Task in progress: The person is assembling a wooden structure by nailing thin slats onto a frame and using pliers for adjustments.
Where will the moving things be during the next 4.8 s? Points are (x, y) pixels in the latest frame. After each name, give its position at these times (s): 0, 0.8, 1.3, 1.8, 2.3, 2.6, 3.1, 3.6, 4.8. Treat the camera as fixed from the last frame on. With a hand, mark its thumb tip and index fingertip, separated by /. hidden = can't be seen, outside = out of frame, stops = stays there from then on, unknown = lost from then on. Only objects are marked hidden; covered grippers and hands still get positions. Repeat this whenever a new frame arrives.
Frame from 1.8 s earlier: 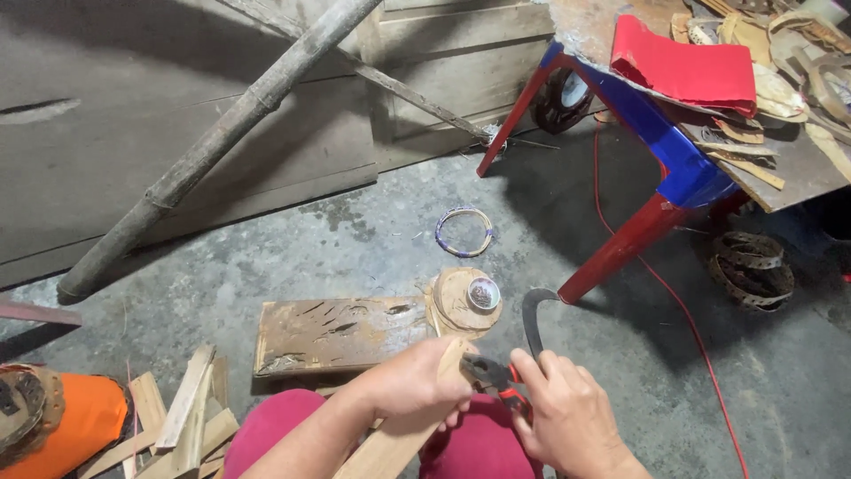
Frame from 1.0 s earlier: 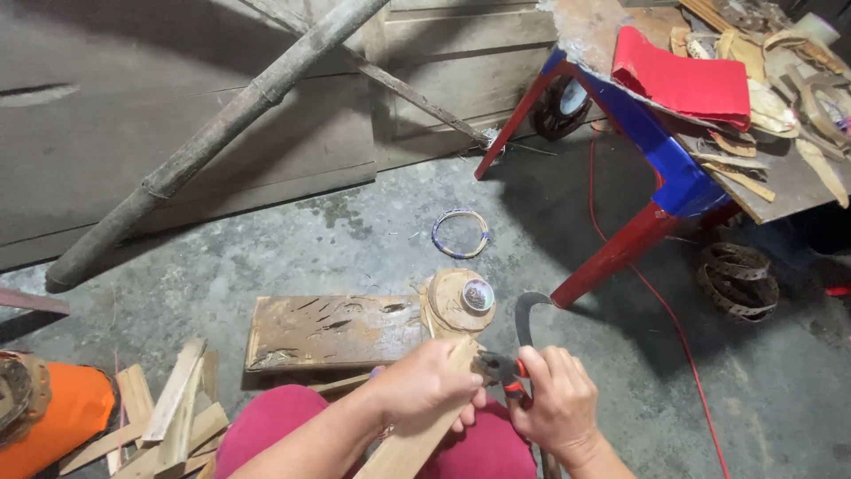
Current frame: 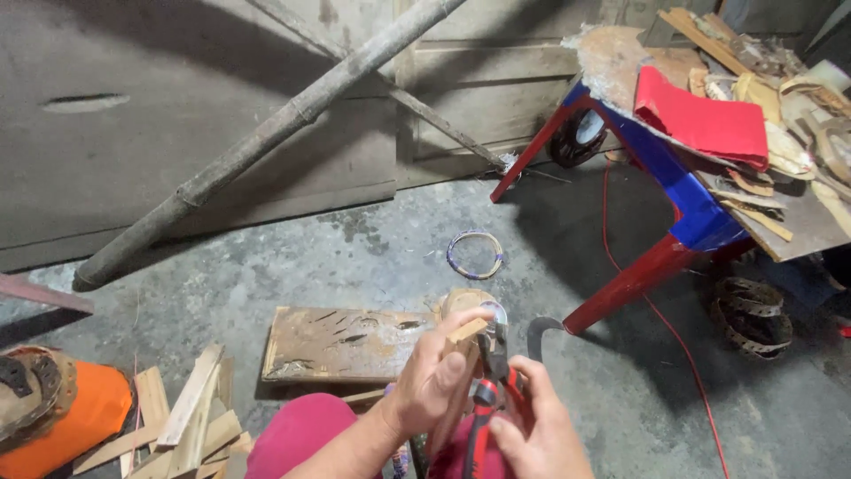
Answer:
red and black pliers: (493, 379) (461, 369) (468, 371) (468, 373) (470, 384) (473, 394) (469, 382) (456, 388) (457, 376)
thin wooden slat: (456, 386) (435, 345) (442, 363) (447, 370) (444, 376) (445, 374) (441, 385) (437, 350) (435, 364)
left hand: (462, 356)/(497, 312) (445, 353)/(475, 322) (419, 359)/(482, 309) (426, 334)/(487, 318) (419, 343)/(485, 321) (414, 336)/(479, 314) (414, 344)/(483, 325) (436, 351)/(475, 322) (424, 347)/(474, 320)
right hand: (496, 428)/(504, 366) (449, 421)/(468, 347) (445, 401)/(482, 343) (445, 429)/(492, 343) (443, 428)/(493, 345) (495, 411)/(494, 357) (493, 409)/(476, 366) (459, 434)/(463, 365) (455, 427)/(472, 354)

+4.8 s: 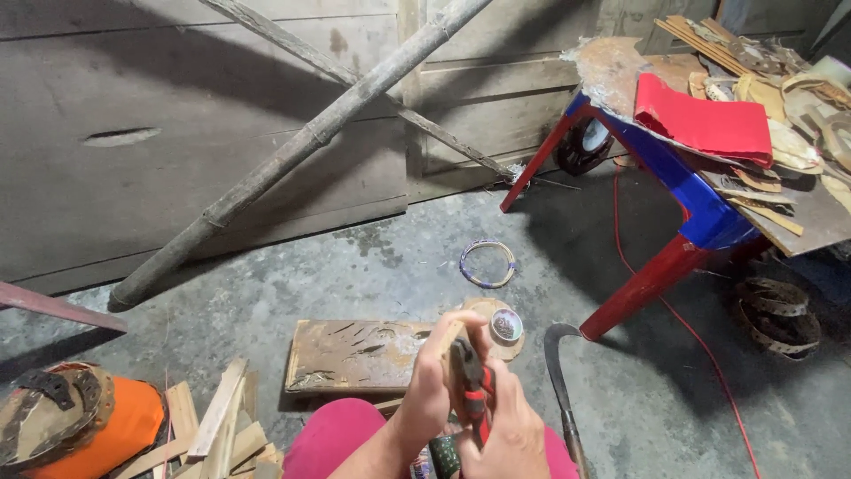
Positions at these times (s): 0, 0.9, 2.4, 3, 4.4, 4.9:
red and black pliers: (472, 382) (477, 360) (568, 377) (503, 440) (539, 403) (537, 382)
thin wooden slat: (451, 366) (444, 317) (404, 366) (382, 366) (395, 327) (395, 327)
left hand: (440, 349)/(486, 324) (451, 319)/(457, 314) (405, 268)/(437, 284) (417, 325)/(420, 321) (435, 332)/(439, 335) (446, 328)/(452, 330)
right hand: (472, 431)/(486, 360) (478, 415)/(500, 346) (587, 429)/(533, 371) (501, 471)/(501, 444) (550, 410)/(554, 407) (448, 331)/(448, 329)

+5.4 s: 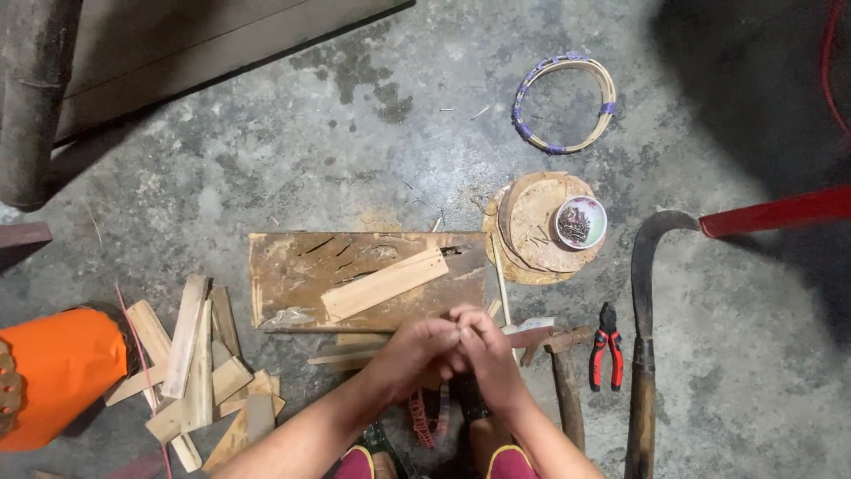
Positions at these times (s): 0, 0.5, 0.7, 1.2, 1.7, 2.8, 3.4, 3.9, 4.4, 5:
wrapped hoop frame with attached slats: (423, 404) (423, 404) (416, 379) (399, 369) (417, 335) (409, 359) (429, 329) (447, 339) (437, 320) (442, 322)
left hand: (460, 336)/(466, 351) (416, 327)/(388, 345) (412, 390)/(410, 347) (353, 339)/(390, 317) (390, 242)/(411, 251) (346, 388)/(345, 354) (357, 340)/(342, 365) (368, 359)/(365, 379) (356, 343)/(360, 347) (359, 339)/(350, 330)
right hand: (460, 327)/(448, 327) (504, 338)/(500, 343) (486, 365)/(478, 363) (483, 348)/(474, 356) (461, 349)/(460, 365) (463, 363)/(465, 384) (493, 340)/(478, 357) (548, 353)/(539, 349) (501, 357)/(491, 347) (499, 365)/(487, 351)

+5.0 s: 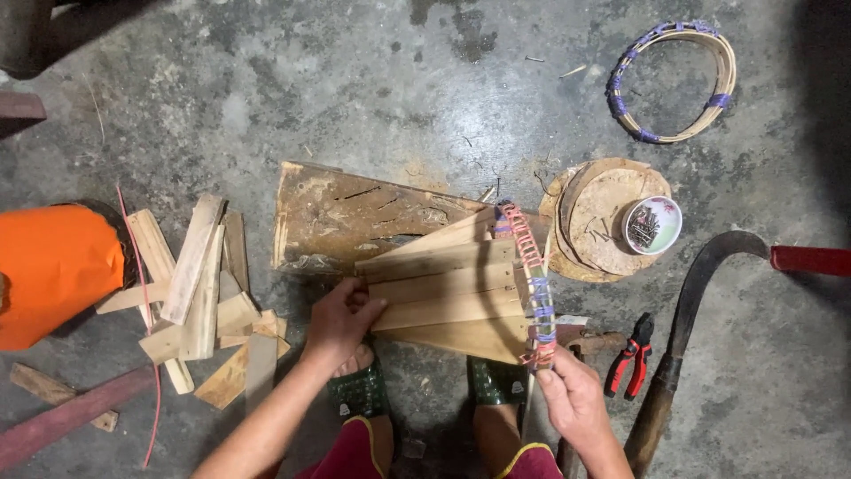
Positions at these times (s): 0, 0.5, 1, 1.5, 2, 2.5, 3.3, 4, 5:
thin wooden slat: (439, 237) (439, 237) (478, 234) (473, 230) (386, 225) (440, 252) (448, 247) (398, 243) (440, 263)
wrapped hoop frame with attached slats: (463, 295) (464, 298) (471, 304) (468, 302) (461, 303) (487, 305) (480, 296) (480, 308) (480, 303)
left hand: (382, 307)/(371, 294) (360, 288)/(354, 296) (451, 224)/(456, 232) (434, 234)/(451, 243) (446, 227)/(452, 251) (478, 240)/(488, 225) (503, 234)/(491, 224) (465, 250)/(476, 238) (495, 265)/(483, 205)
right hand: (538, 369)/(524, 350) (541, 372)/(528, 360) (554, 378)/(541, 365) (554, 372)/(540, 355) (524, 370)/(518, 375) (517, 390)/(522, 391) (516, 368)/(520, 380) (523, 356)/(508, 332) (493, 383)/(500, 382)

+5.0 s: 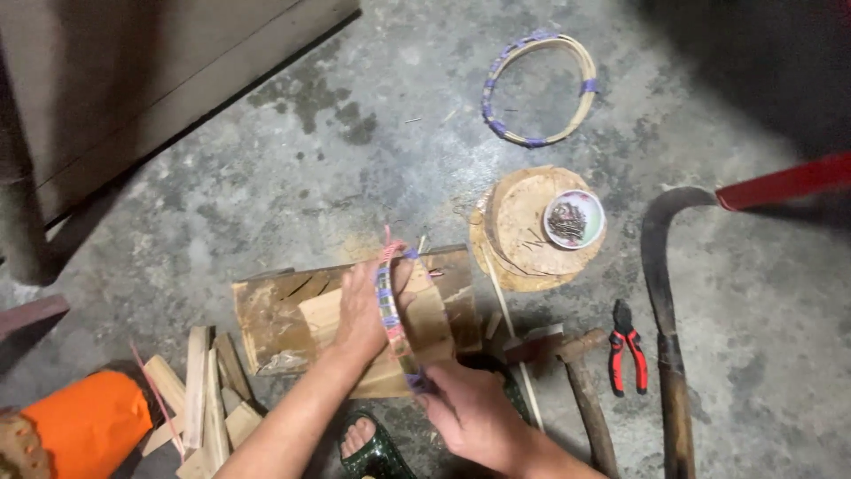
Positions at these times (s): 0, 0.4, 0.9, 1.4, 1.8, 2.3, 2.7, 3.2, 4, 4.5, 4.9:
left hand: (415, 292)/(401, 243) (406, 294)/(401, 259) (395, 265)/(402, 282) (424, 287)/(421, 285) (430, 298)/(425, 291) (427, 295)/(425, 291) (426, 285)/(419, 272) (424, 277)/(425, 273) stops
right hand: (423, 400)/(423, 396) (453, 386)/(441, 359) (517, 313)/(512, 276) (441, 267)/(434, 243) (433, 271)/(412, 249) (431, 275)/(424, 272) (429, 267)/(428, 267) (420, 264)/(430, 273) (434, 262)/(419, 261) (444, 265)/(436, 263) (426, 268)/(431, 269)

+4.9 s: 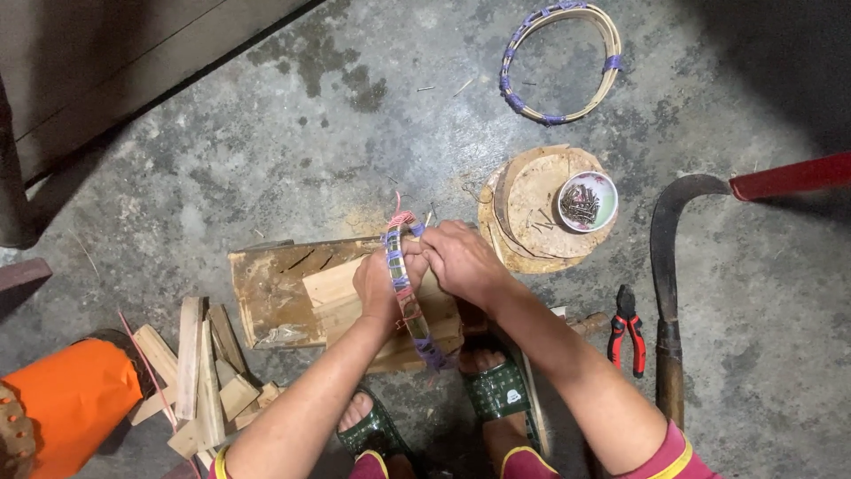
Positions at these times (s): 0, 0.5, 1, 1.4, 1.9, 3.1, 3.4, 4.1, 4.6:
wooden-handled hammer: (582, 327) (582, 327) (582, 327) (582, 370) (453, 307) (470, 297) (449, 299) (450, 293) (465, 292)
left hand: (427, 259)/(421, 253) (425, 258)/(421, 253) (425, 257)/(427, 258) (424, 260)/(427, 262) (425, 259)/(424, 265) (426, 259)/(414, 250) (406, 237)/(406, 265) (413, 255)/(419, 259) (436, 260)/(422, 249)
right hand: (424, 251)/(429, 252) (424, 251)/(428, 251) (586, 395)/(606, 368) (588, 411)/(601, 370) (480, 325)/(466, 287) (491, 326)/(482, 287) (480, 322)/(461, 293) (460, 316)/(464, 281) (484, 325)/(484, 280)

